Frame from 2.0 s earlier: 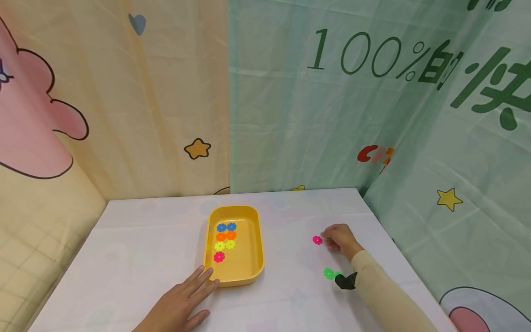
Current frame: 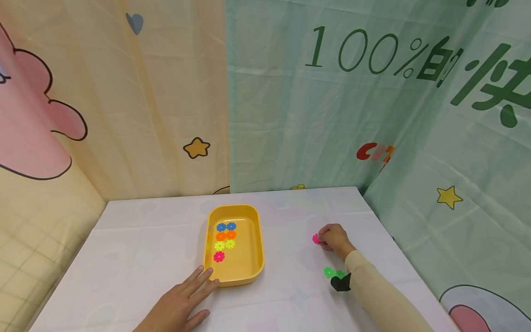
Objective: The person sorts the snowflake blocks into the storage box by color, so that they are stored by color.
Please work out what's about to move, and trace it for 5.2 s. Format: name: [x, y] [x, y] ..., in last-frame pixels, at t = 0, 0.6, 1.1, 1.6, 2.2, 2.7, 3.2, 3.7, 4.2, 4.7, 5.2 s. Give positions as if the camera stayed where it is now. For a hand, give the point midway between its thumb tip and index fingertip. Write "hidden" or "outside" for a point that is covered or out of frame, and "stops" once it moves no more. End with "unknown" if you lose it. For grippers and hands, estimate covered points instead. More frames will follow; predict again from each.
pink snowflake block: [317, 239] [314, 235] [307, 223] [297, 209] [274, 204] [254, 206] [241, 220] [232, 232] [229, 245] [231, 253] [230, 255]
right hand: [318, 239] [316, 234] [310, 221] [300, 207] [275, 202] [255, 204] [242, 216] [232, 229] [229, 243] [231, 253] [232, 250]

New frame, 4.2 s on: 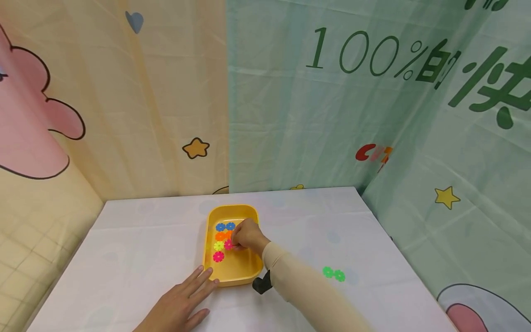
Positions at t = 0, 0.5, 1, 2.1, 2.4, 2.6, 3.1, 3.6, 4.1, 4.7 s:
pink snowflake block: [229, 244] [231, 253] stops
right hand: [229, 243] [231, 253] [231, 250] [265, 224] [290, 228] [306, 228] [336, 237] [347, 263] [340, 273] [338, 277]

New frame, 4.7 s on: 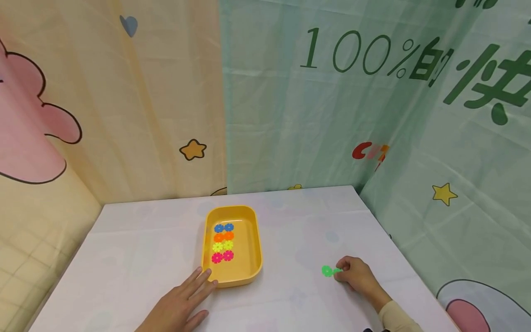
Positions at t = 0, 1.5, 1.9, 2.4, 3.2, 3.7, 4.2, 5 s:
green snowflake block: [337, 272] [330, 249] [323, 241] [306, 230] [273, 222] [251, 226] [236, 235] [221, 257]
right hand: [336, 275] [332, 248] [324, 238] [308, 227] [274, 220] [250, 224] [236, 234] [220, 255]

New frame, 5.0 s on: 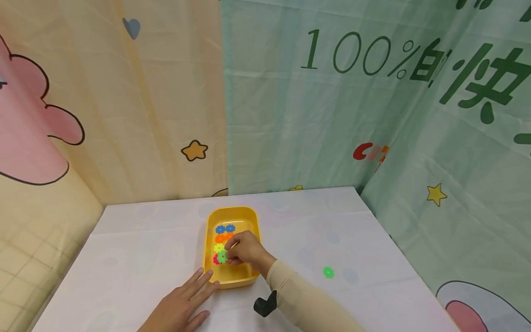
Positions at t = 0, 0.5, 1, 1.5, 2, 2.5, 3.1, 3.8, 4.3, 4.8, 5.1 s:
green snowflake block: [223, 256] [219, 271] stops
right hand: [222, 255] [220, 270] [221, 269] [221, 258] [238, 238] [283, 236] [322, 245] [327, 264] [327, 274] stops

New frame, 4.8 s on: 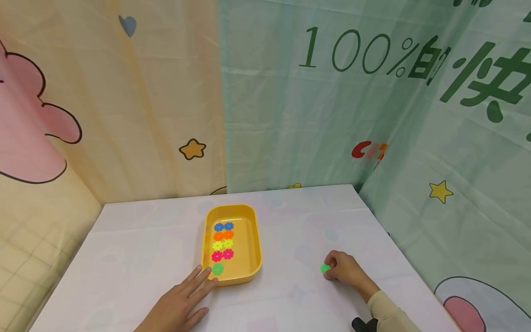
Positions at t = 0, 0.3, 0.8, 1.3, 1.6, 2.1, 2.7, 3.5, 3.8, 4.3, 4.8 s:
green snowflake block: [325, 268] [326, 268] [326, 264] [323, 252] [321, 245] [316, 233] [303, 222] [271, 225] [258, 227] [243, 238] [235, 246]
right hand: [326, 273] [327, 271] [327, 264] [324, 251] [322, 244] [318, 232] [305, 220] [271, 223] [258, 226] [242, 237] [235, 245]

